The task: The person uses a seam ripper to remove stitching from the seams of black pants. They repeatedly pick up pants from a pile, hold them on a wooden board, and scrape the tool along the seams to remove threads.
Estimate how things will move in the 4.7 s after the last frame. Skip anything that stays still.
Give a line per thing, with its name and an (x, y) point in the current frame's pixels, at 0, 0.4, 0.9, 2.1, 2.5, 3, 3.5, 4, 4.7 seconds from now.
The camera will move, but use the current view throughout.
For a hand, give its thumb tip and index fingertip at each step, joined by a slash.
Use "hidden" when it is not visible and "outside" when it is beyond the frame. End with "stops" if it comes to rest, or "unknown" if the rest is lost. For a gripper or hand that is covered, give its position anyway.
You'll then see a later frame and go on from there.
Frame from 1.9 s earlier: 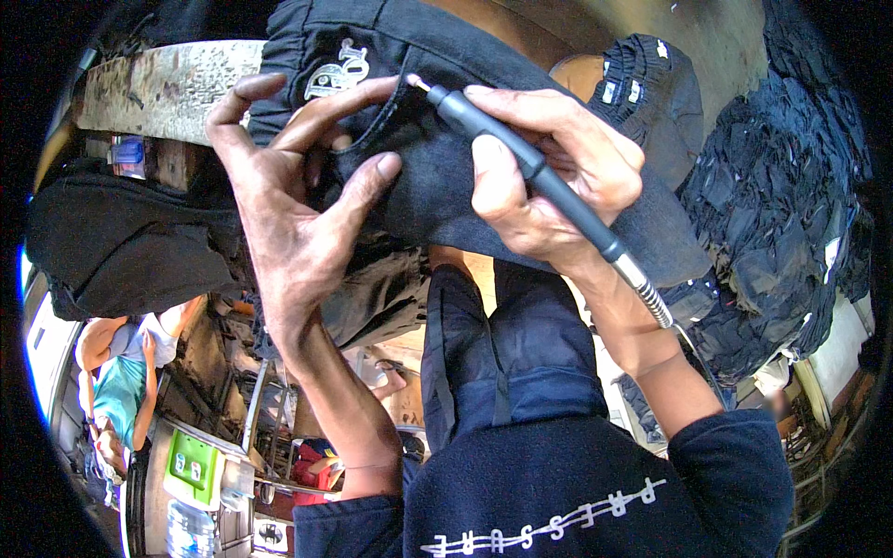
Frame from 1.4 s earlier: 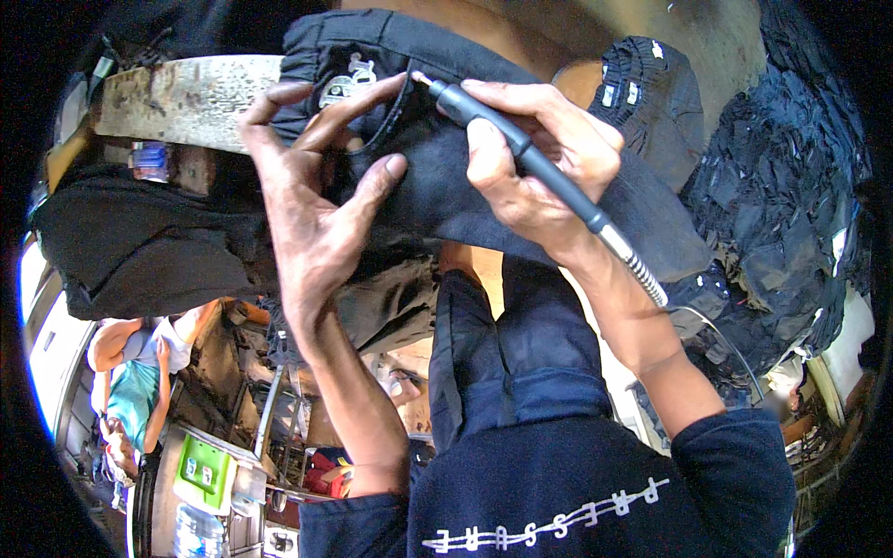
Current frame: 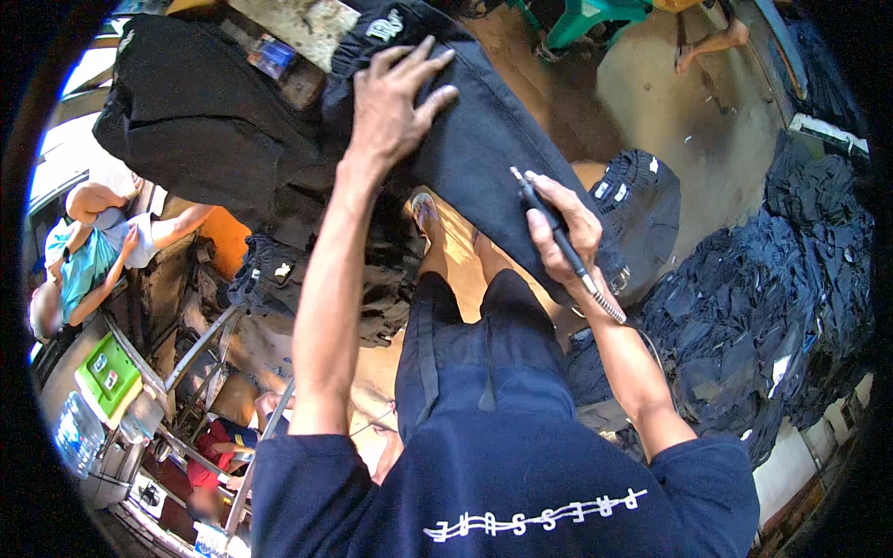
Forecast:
black pen-shaped rotary tool: (560, 236) (521, 160) (509, 151) (526, 161) (528, 157) (614, 254) (605, 209) (609, 203) (564, 284)
black short pants with white logo: (472, 146) (461, 136) (452, 137) (452, 136) (453, 139) (492, 152) (475, 133) (461, 125) (483, 167)
left hand: (459, 95)/(450, 52) (470, 71)/(441, 34) (467, 70)/(433, 37) (460, 72)/(429, 39) (462, 74)/(431, 39) (451, 95)/(432, 78) (469, 79)/(445, 30) (497, 189)/(432, 174) (508, 239)/(479, 224)
right hand: (533, 197)/(535, 177) (492, 136)/(493, 112) (483, 134)/(483, 109) (500, 140)/(499, 118) (505, 132)/(506, 111) (584, 227)/(615, 217) (559, 170)/(594, 159) (554, 185)/(582, 161) (547, 264)/(546, 247)

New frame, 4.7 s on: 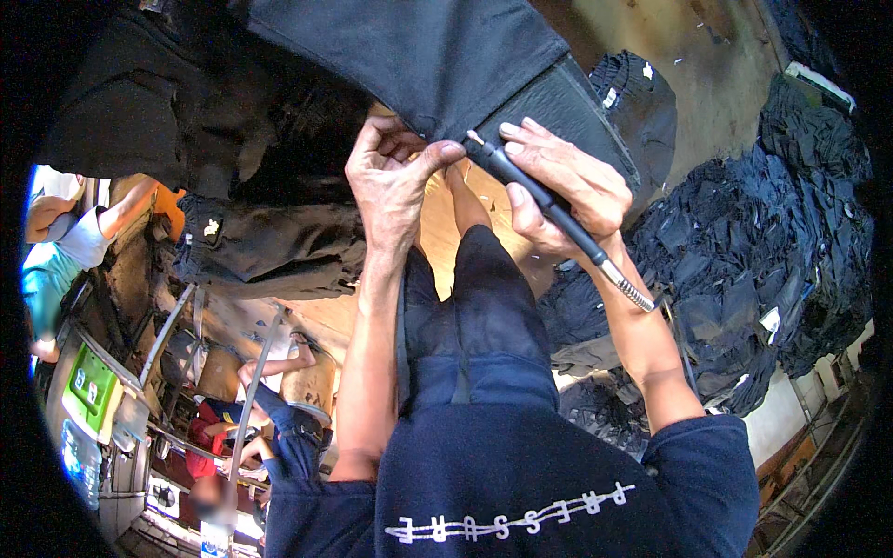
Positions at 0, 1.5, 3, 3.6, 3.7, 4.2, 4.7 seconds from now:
black pen-shaped rotary tool: (548, 206) (550, 199) (560, 191) (569, 183) (571, 181) (582, 170) (592, 160)
black short pants with white logo: (412, 49) (428, 75) (430, 72) (425, 72) (422, 69) (415, 64) (413, 63)
left hand: (457, 147)/(413, 129) (457, 148)/(412, 128) (447, 147)/(415, 117) (442, 152)/(412, 115) (442, 152)/(411, 114) stops
right hand: (518, 176)/(515, 148) (523, 168)/(520, 137) (530, 163)/(529, 129) (540, 154)/(544, 119) (542, 152)/(547, 116) (555, 139)/(563, 105) (567, 124)/(577, 95)

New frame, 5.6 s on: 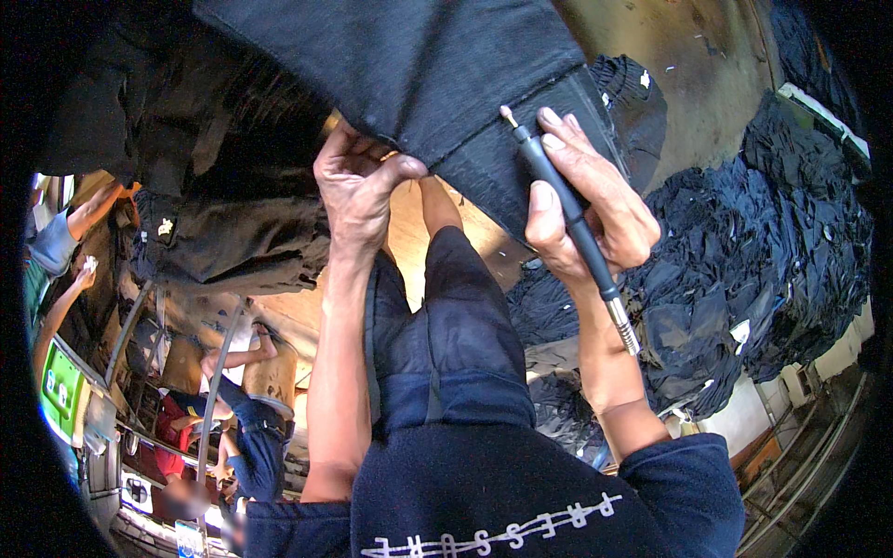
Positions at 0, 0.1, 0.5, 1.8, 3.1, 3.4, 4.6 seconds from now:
black pen-shaped rotary tool: (572, 215) (570, 215) (555, 226) (571, 220) (644, 226) (636, 238) (555, 187)
black short pants with white logo: (398, 59) (398, 59) (403, 62) (402, 56) (415, 9) (424, 32) outside
right hand: (545, 176)/(553, 130) (539, 178)/(547, 136) (523, 192)/(525, 150) (542, 179)/(550, 138) (615, 164)/(636, 156) (620, 184)/(641, 186) (485, 147)/(513, 115)

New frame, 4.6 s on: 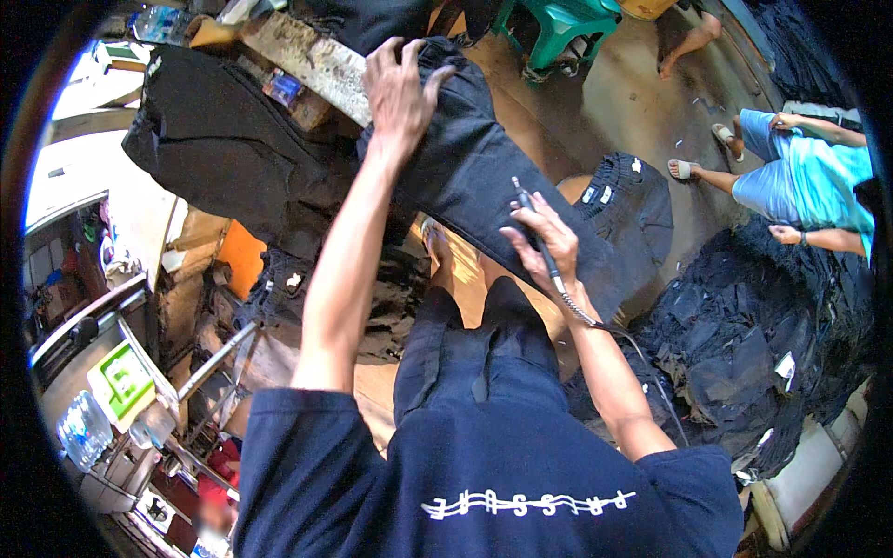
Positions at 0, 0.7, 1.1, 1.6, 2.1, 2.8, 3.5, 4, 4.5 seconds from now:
black pen-shaped rotary tool: (543, 244) (498, 204) (465, 209) (456, 209) (460, 208) (461, 201) (465, 196) (468, 192) (468, 186)
black short pants with white logo: (467, 160) (461, 156) (455, 155) (451, 152) (451, 149) (449, 148) (452, 147) (457, 145) (453, 140)
left hand: (451, 73)/(422, 49) (428, 181)/(403, 146) (424, 187)/(391, 150) (417, 189)/(381, 147) (421, 185)/(379, 148) (422, 184)/(377, 148) (421, 184)/(376, 154) (423, 185)/(379, 155) (425, 192)/(387, 155)
right hand: (509, 229)/(517, 213) (473, 188)/(472, 168) (442, 194)/(438, 174) (437, 196)/(431, 181) (440, 195)/(435, 179) (441, 190)/(438, 172) (448, 183)/(444, 164) (451, 179)/(448, 161) (445, 175)/(449, 155)

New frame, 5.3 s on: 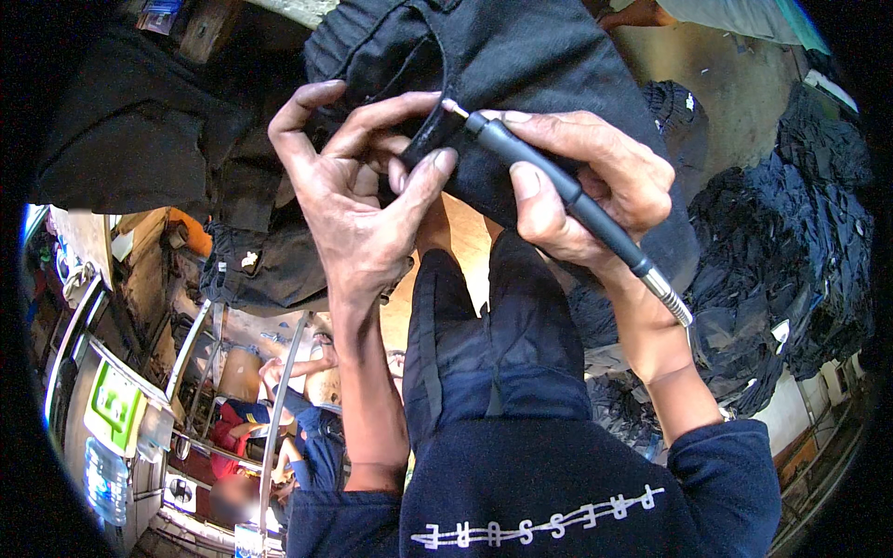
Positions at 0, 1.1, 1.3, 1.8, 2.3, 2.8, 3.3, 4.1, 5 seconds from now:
black pen-shaped rotary tool: (572, 197) (666, 291) (658, 286) (639, 243) (665, 252) (697, 184) (642, 308) (643, 308) (659, 295)
black short pants with white logo: (516, 77) (572, 155) (573, 133) (500, 116) (499, 105) (531, 133) (547, 167) (546, 175) (532, 160)
left hand: (450, 150)/(337, 83) (508, 79)/(446, 23) (564, 113)/(524, 58) (534, 26)/outside (521, 98)/(300, 82) (576, 242)/(535, 202) (577, 248)/(528, 209) (575, 249)/(523, 203) (559, 245)/(533, 210)
right hand: (521, 161)/(514, 119) (647, 248)/(675, 246) (620, 251)/(658, 246) (584, 198)/(604, 178) (617, 221)/(651, 205) (658, 146)/(672, 125) (623, 284)/(627, 268) (618, 285)/(627, 267) (640, 267)/(650, 249)

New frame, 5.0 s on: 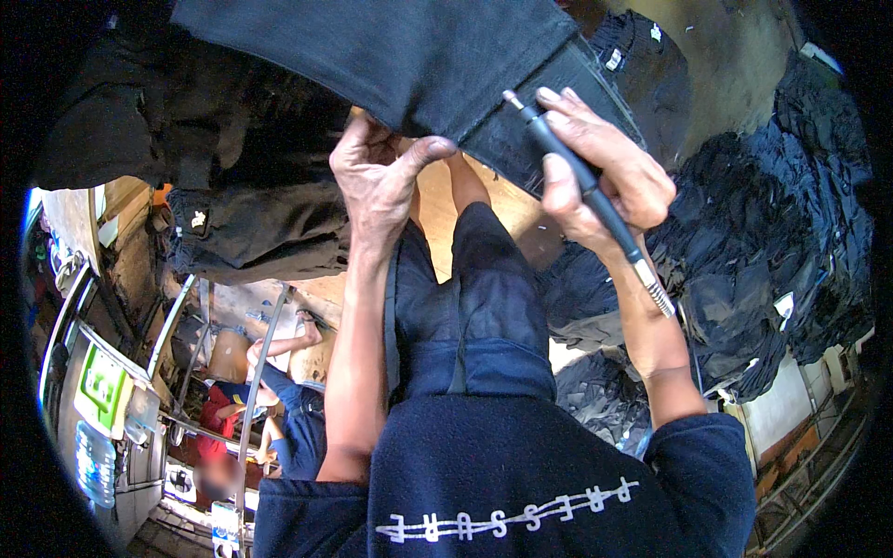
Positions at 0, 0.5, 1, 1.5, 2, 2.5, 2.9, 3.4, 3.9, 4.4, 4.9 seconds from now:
black pen-shaped rotary tool: (586, 186) (571, 195) (561, 201) (572, 193) (583, 184) (595, 176) (606, 166) (614, 158) (632, 156) (610, 85) (596, 79)
black short pants with white logo: (398, 49) (416, 57) (409, 53) (410, 51) (398, 43) (393, 45) (393, 43) (398, 44) (398, 25) outside outside
left hand: (447, 141)/(414, 107) (437, 120)/(426, 100) (434, 119)/(425, 103) (435, 121)/(424, 99) (425, 127)/(422, 94) (420, 132)/(418, 98) (424, 131)/(419, 99) (440, 121)/(431, 94) (430, 125)/(421, 119) unknown
right hand: (548, 147)/(556, 118) (531, 168)/(533, 134) (519, 179)/(519, 140) (531, 164)/(536, 128) (550, 151)/(552, 117) (562, 137)/(569, 103) (576, 129)/(585, 93) (590, 119)/(600, 84) (620, 135)/(603, 91) (567, 28)/(598, 17) (597, 58)/(618, 33)

